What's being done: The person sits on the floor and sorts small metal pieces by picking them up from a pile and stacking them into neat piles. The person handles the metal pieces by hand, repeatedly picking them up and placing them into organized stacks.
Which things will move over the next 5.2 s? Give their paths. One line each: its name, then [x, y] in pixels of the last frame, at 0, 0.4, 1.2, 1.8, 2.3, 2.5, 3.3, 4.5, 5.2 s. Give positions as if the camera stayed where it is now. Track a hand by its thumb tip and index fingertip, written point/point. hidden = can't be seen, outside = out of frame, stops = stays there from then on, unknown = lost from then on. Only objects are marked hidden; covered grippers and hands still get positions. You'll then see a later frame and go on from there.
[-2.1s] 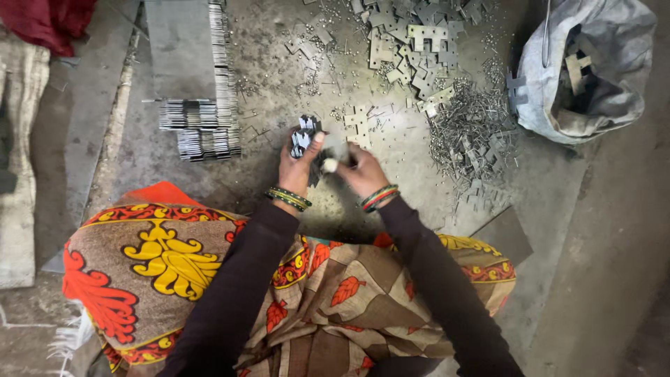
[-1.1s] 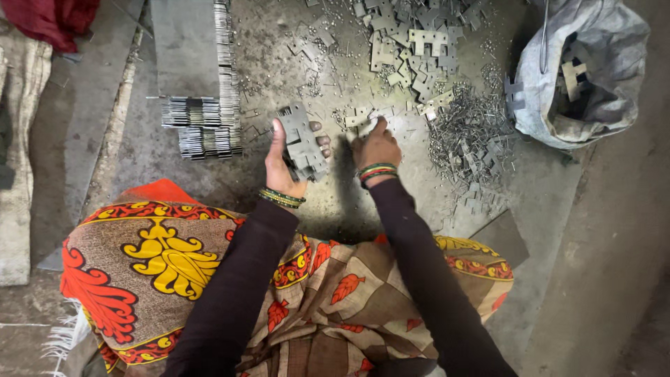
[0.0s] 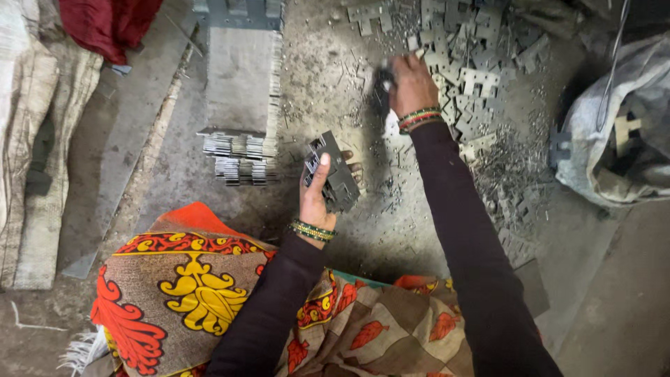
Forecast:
stack of notched metal plates: [333, 173] [333, 177] [329, 170] [334, 171] [338, 180] [340, 179] [350, 176] [347, 172] [352, 180]
left hand: [324, 158]/[335, 148] [324, 161]/[334, 151] [320, 162]/[329, 146] [321, 165]/[326, 150] [315, 162]/[342, 154] [312, 161]/[343, 153] [341, 162]/[355, 151] [330, 157]/[352, 149] [342, 167]/[355, 155]
right hand: [390, 95]/[389, 61] [396, 121]/[393, 102] [386, 53]/[372, 18] [385, 98]/[384, 87] [417, 101]/[420, 89] [418, 100]/[423, 87] [464, 101]/[491, 74] [406, 137]/[419, 112] [419, 163]/[431, 136]

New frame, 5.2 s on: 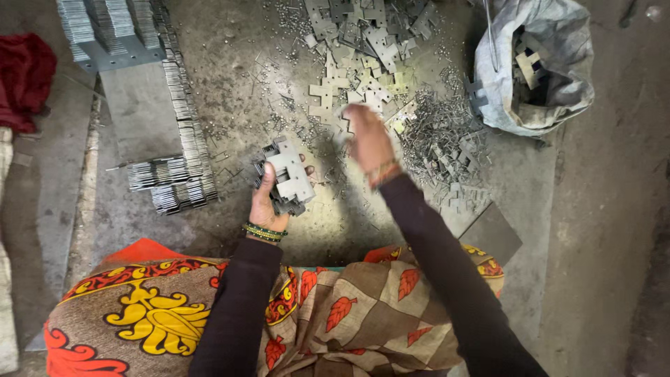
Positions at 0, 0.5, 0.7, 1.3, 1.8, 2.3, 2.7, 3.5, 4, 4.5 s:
stack of notched metal plates: [286, 178] [292, 180] [288, 182] [294, 181] [301, 184] [299, 177] [296, 177] [272, 173] [236, 194] [222, 203]
left hand: [269, 168]/[283, 156] [268, 169]/[294, 153] [272, 170]/[292, 156] [276, 169]/[295, 161] [276, 168]/[299, 162] [281, 169]/[300, 159] [270, 173]/[299, 162] [243, 179]/[269, 155] [198, 211]/[224, 174] [185, 220]/[211, 180]
right hand: [350, 146]/[350, 119] [373, 136]/[379, 113] [367, 165]/[374, 138] [354, 150]/[366, 127] [348, 123]/[338, 101] [365, 116]/[366, 103] [373, 165]/[361, 140] [318, 236]/[314, 209] [310, 211]/[314, 205] [283, 188]/[289, 181]

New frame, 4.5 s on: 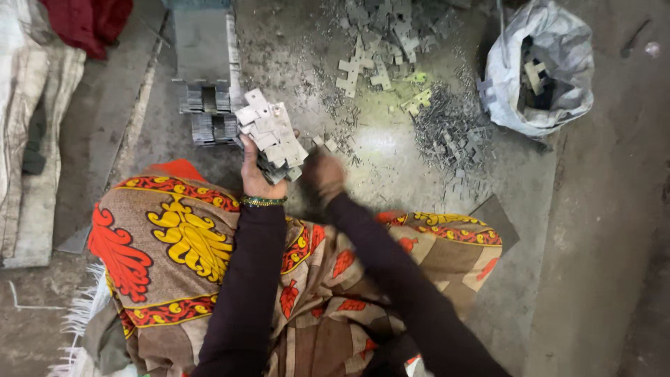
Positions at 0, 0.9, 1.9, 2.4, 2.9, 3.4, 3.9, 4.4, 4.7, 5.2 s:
stack of notched metal plates: [271, 136] [288, 143] [315, 163] [326, 157] [323, 152] [244, 16] [199, 7] hidden hidden hidden
left hand: [242, 142]/[264, 118] [257, 135]/[287, 119] [331, 169]/[302, 145] [321, 178]/[312, 136] [319, 180]/[306, 134] [234, 58]/outside [215, 57]/outside [313, 100]/[314, 49] [335, 124]/[335, 96] [335, 136]/[335, 117]
right hand: [309, 161]/[315, 156] [405, 140]/[406, 123] [331, 171]/[330, 141] [325, 179]/[351, 143] [329, 173]/[343, 131] [251, 55]/outside [211, 45]/outside [377, 13]/outside [382, 19]/outside [363, 87]/[370, 56]

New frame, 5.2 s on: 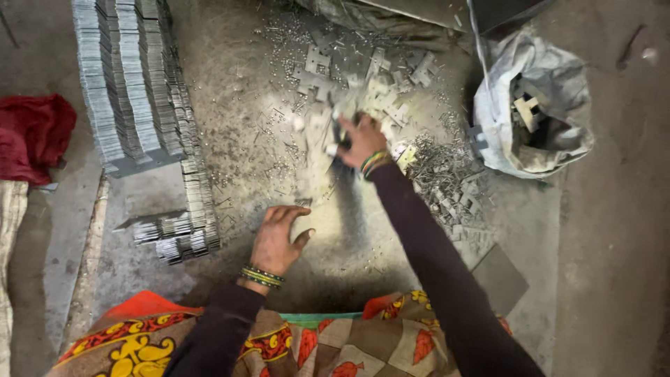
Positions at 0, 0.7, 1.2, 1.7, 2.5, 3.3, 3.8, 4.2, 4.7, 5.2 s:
stack of notched metal plates: hidden hidden hidden hidden [251, 194] [251, 220] [254, 253] [239, 247] [247, 246] [245, 243]
left hand: [311, 233]/[307, 211] [306, 220]/[305, 202] [304, 224]/[304, 206] [301, 215]/[300, 200] [246, 180]/[265, 174] [243, 208]/[258, 201] [227, 225]/[255, 218] [211, 227]/[248, 226] [232, 221]/[255, 223] [231, 220]/[255, 221]
right hand: [338, 151]/[341, 115] [416, 74]/[432, 69] [419, 74]/[425, 79] [348, 54]/[355, 59] [315, 142]/[310, 129] [295, 176]/[280, 172] [311, 209]/[293, 203] [369, 215]/[366, 203] [359, 207]/[361, 184] [378, 208]/[381, 186]

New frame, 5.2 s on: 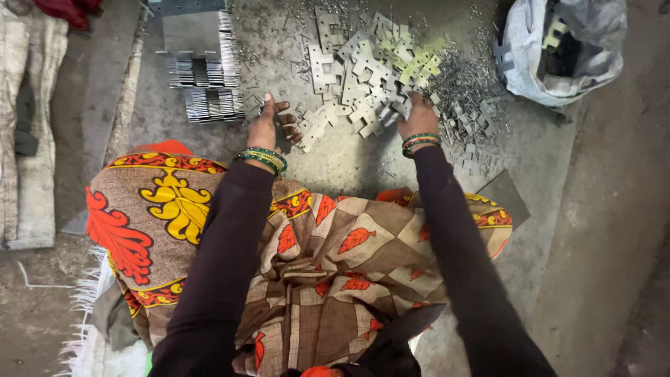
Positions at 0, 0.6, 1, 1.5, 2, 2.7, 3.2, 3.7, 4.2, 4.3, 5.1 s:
stack of notched metal plates: [274, 126] [273, 124] [280, 125] [281, 123] [281, 119] [296, 118] [306, 105] [305, 111] [303, 118] [303, 118] [316, 126]
left hand: [266, 97]/[286, 108] [263, 94]/[287, 108] [264, 90]/[289, 109] [274, 96]/[291, 111] [273, 93]/[292, 109] [292, 90]/[307, 106] [291, 77]/[323, 92] [292, 84]/[317, 95] [295, 87]/[314, 100] [295, 87]/[314, 100] [307, 91]/[331, 112]
right hand: [401, 118]/[407, 97] [350, 124]/[349, 111] [351, 124]/[347, 106] [331, 111]/[323, 98] [334, 120]/[329, 100] [377, 87]/[381, 69] [375, 69]/[391, 59] [370, 103]/[377, 87] [370, 118]/[379, 104] [370, 123]/[382, 111] [381, 113]/[384, 108]

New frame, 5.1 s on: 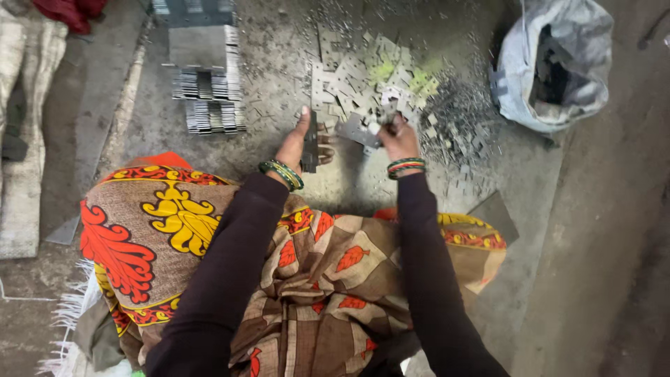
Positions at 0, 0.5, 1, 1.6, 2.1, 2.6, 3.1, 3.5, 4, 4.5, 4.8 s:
stack of notched metal plates: [310, 141] [304, 130] [298, 126] [300, 125] [293, 117] [274, 116] [280, 118] [281, 122] [283, 123] [289, 122] [314, 128]
left hand: [303, 107]/[325, 127] [289, 101]/[315, 114] [283, 97]/[308, 108] [281, 98]/[309, 106] [274, 93]/[299, 99] [273, 95]/[282, 100] [281, 96]/[288, 105] [277, 97]/[287, 105] [286, 102]/[288, 103] [286, 96]/[302, 108] [300, 97]/[325, 108]
right hand: [374, 129]/[376, 125] [366, 86]/[351, 73] [367, 98]/[363, 77] [353, 67]/[357, 59] [336, 72]/[347, 51] [319, 106]/[318, 97] [336, 76]/[332, 67] [354, 107]/[351, 83] [329, 119]/[332, 100] [343, 79]/[343, 69] [354, 106]/[338, 97]

